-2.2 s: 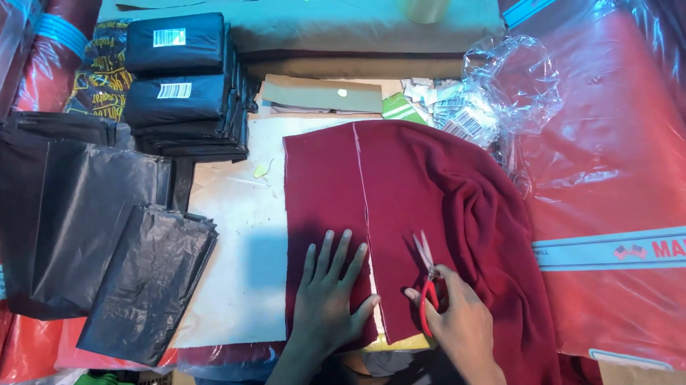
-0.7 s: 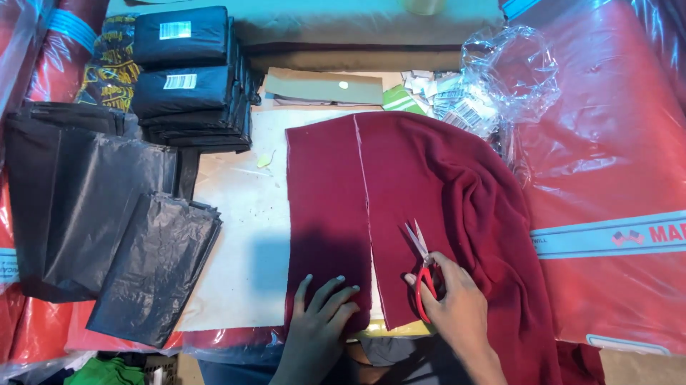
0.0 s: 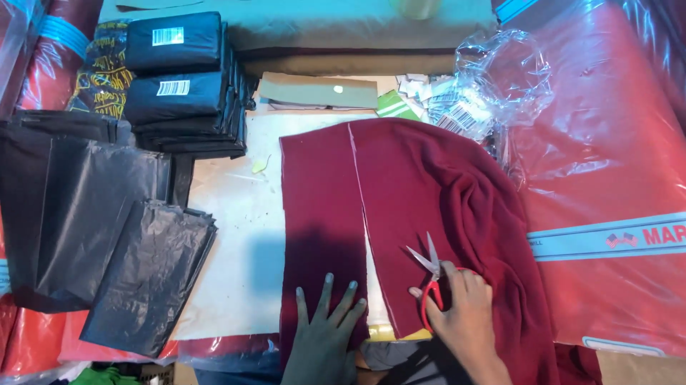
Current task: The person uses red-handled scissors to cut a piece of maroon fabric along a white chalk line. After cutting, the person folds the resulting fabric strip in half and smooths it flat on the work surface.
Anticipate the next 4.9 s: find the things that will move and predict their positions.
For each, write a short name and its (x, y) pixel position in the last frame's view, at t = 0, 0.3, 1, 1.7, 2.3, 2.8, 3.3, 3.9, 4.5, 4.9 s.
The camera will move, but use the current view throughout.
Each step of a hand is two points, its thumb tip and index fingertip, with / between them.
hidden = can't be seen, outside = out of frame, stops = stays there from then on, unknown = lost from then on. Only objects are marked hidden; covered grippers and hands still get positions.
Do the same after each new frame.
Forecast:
red-handled scissors: (434, 280) (441, 280) (421, 268) (423, 268) (417, 258) (385, 242) (376, 236) (374, 240) (372, 230) (372, 230)
left hand: (361, 349)/(364, 301) (366, 358)/(365, 309) (369, 256)/(360, 236) (363, 217)/(359, 210) stops
right hand: (414, 294)/(443, 264) (421, 296)/(447, 264) (401, 286)/(426, 249) (405, 285)/(426, 251) (399, 274)/(415, 244) (376, 233)/(373, 261) (363, 232)/(359, 246) (360, 238)/(357, 251) (357, 224)/(358, 240) (360, 224)/(357, 238)

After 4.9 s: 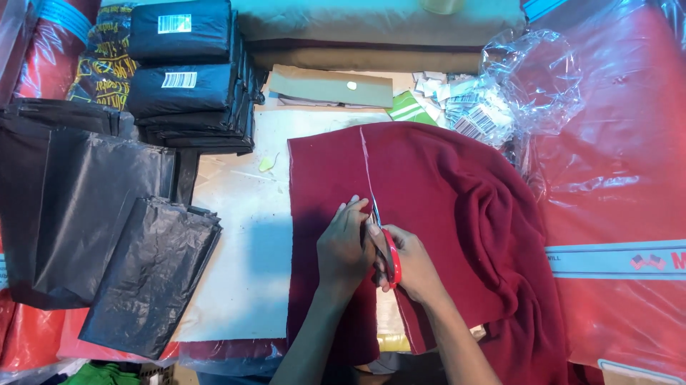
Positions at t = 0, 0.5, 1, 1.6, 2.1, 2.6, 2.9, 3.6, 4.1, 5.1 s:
red-handled scissors: (383, 237) (383, 232) (384, 228) (383, 228) (383, 223) (384, 219) (382, 215) (384, 207) (385, 208) (382, 203)
right hand: (370, 230)/(366, 244) (371, 221)/(367, 242) (371, 217)/(367, 239) (371, 218)/(368, 240) (369, 209)/(367, 233) (370, 204)/(372, 233) (369, 198)/(367, 228) (376, 191)/(370, 219) (373, 194)/(372, 221) (368, 190)/(370, 216)

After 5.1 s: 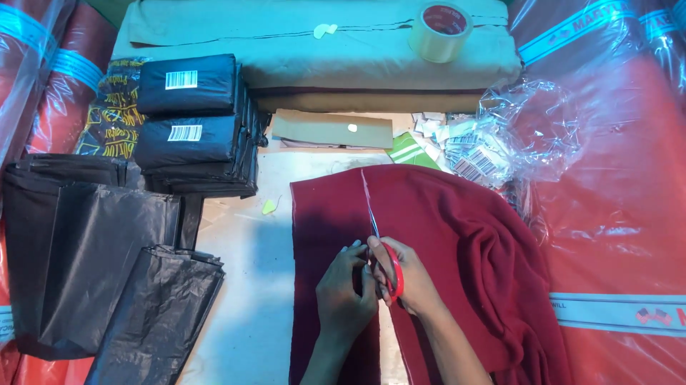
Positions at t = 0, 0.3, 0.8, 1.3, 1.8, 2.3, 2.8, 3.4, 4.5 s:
red-handled scissors: (384, 250) (383, 242) (381, 239) (411, 288) (418, 313) (456, 324) (443, 339) (407, 308) (398, 297)
large maroon fabric: (464, 268) (465, 268) (464, 264) (465, 273) (471, 274) (478, 280) (474, 293) (468, 284) (463, 282)
left hand: (365, 267)/(366, 257) (364, 267)/(366, 261) (364, 266)/(366, 260) (368, 268)/(367, 265) (376, 336)/(368, 306) (352, 365)/(342, 343) (364, 310)/(358, 302) (352, 232)/(331, 202) (352, 245)/(348, 217)
right hand: (370, 238)/(372, 263) (371, 231)/(373, 256) (367, 228)/(373, 254) (386, 303)/(415, 283) (417, 338)/(427, 302) (460, 348)/(463, 311) (435, 360)/(441, 327) (395, 320)/(411, 324) (391, 302)/(394, 316)

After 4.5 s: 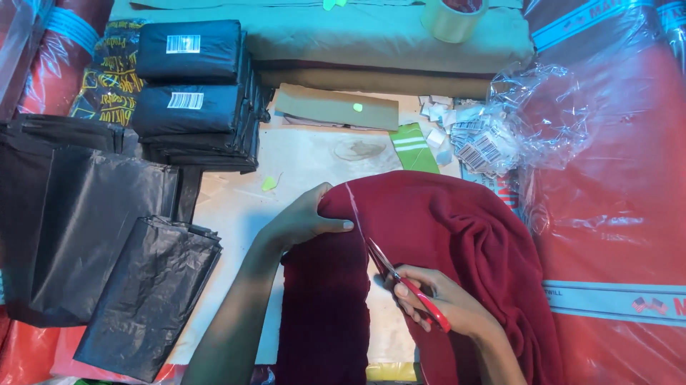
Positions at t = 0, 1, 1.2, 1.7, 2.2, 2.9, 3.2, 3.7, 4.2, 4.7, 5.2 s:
red-handled scissors: (400, 280) (377, 263) (375, 262) (376, 261) (376, 261) (374, 255) stops
left hand: (355, 227)/(351, 199) (357, 229)/(363, 204) (357, 229)/(362, 203) (357, 226)/(360, 214) (354, 217)/(356, 218) (354, 216)/(358, 214) (352, 215)/(354, 218) (353, 217)/(358, 219) (350, 214)/(350, 219) (352, 214)/(358, 213) (353, 217)/(358, 218)
right hand: (393, 285)/(395, 300) (362, 262)/(372, 281) (362, 264)/(369, 282) (362, 259)/(374, 283) (360, 263)/(370, 284) (360, 254)/(370, 275) (362, 255)/(374, 278) (362, 253)/(376, 277) (364, 260)/(382, 285) (361, 258)/(380, 281) (367, 256)/(385, 280)

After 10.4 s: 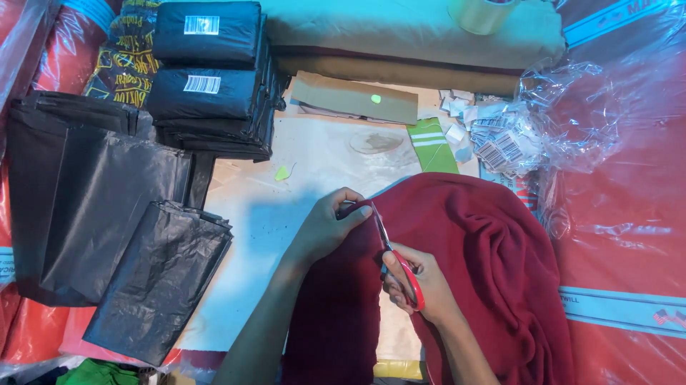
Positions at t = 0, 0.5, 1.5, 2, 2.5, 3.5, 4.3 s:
red-handled scissors: (391, 252) (390, 252) (391, 253) (389, 251) (396, 254) (399, 278) (430, 297)
maroon fabric strip: hidden hidden hidden hidden (333, 290) (328, 265) (329, 270)
left hand: (370, 209)/(368, 210) (371, 209)/(373, 217) (371, 213)/(378, 220) (371, 215)/(376, 223) (369, 198)/(368, 205) (378, 265)/(378, 255) (394, 196)/(385, 182)
right hand: (381, 254)/(399, 277) (381, 252)/(394, 276) (381, 254)/(396, 278) (380, 254)/(383, 270) (387, 258)/(377, 259) (400, 300)/(399, 270) (435, 330)/(434, 292)

